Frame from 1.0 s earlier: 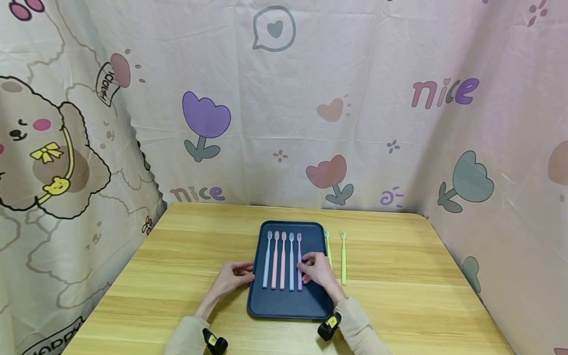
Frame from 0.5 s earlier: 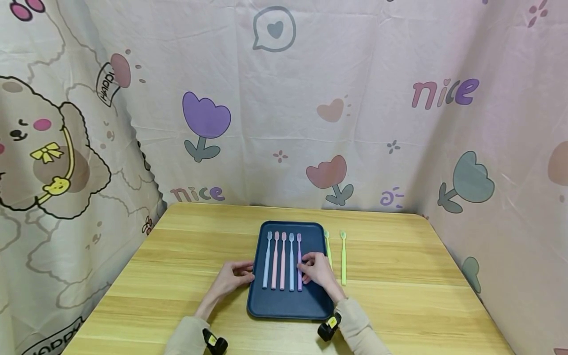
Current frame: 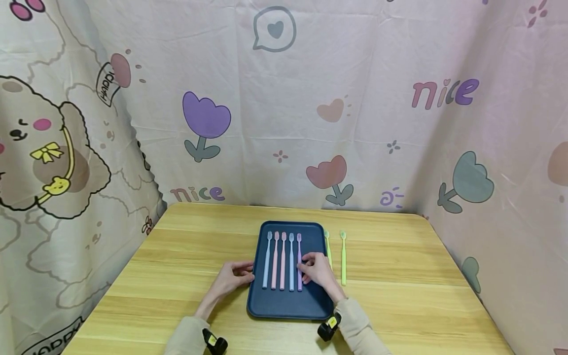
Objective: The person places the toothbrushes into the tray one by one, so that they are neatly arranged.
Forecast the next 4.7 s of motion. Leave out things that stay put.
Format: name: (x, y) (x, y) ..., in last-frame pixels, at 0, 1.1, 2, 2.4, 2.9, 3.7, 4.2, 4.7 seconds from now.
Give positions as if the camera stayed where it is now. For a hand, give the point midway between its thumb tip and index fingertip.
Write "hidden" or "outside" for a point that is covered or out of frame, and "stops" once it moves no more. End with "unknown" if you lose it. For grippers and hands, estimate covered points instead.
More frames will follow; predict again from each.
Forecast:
right hand: (293, 266) (336, 255) (338, 260) (339, 261) (339, 262) (341, 262) (341, 261) (336, 258)

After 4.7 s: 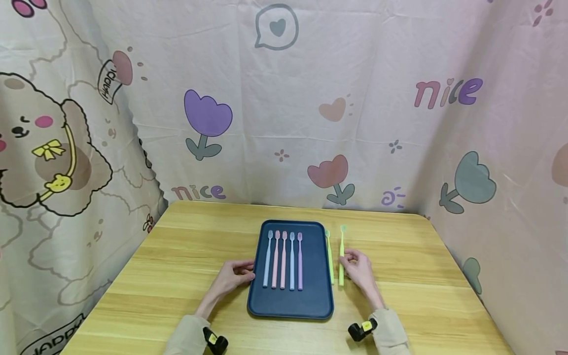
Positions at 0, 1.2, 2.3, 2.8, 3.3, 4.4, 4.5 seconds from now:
lime green toothbrush: (342, 255) (318, 258) (309, 261) stops
right hand: (337, 258) (313, 263) (303, 265) stops

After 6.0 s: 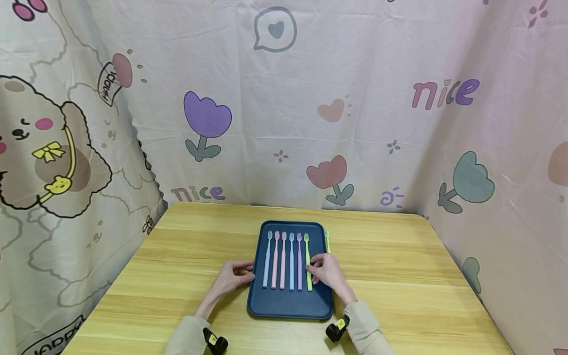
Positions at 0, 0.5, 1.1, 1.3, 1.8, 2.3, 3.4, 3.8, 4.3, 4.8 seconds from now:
lime green toothbrush: (329, 250) (329, 250) (329, 250) (329, 250) (329, 257) (333, 260) stops
right hand: (303, 267) (304, 266) (329, 256) (328, 256) (328, 257) (331, 260) stops

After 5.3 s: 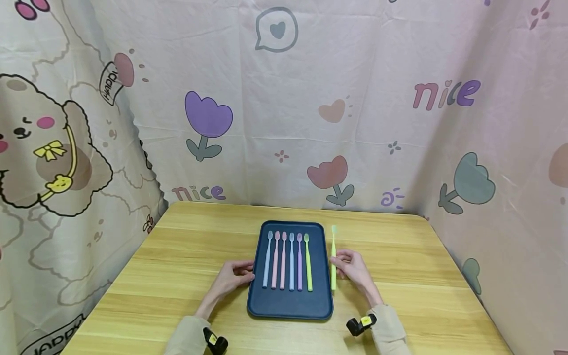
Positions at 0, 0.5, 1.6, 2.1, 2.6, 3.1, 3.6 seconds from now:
lime green toothbrush: (334, 258) (325, 259) (317, 261) stops
right hand: (328, 260) (319, 263) (311, 265) stops

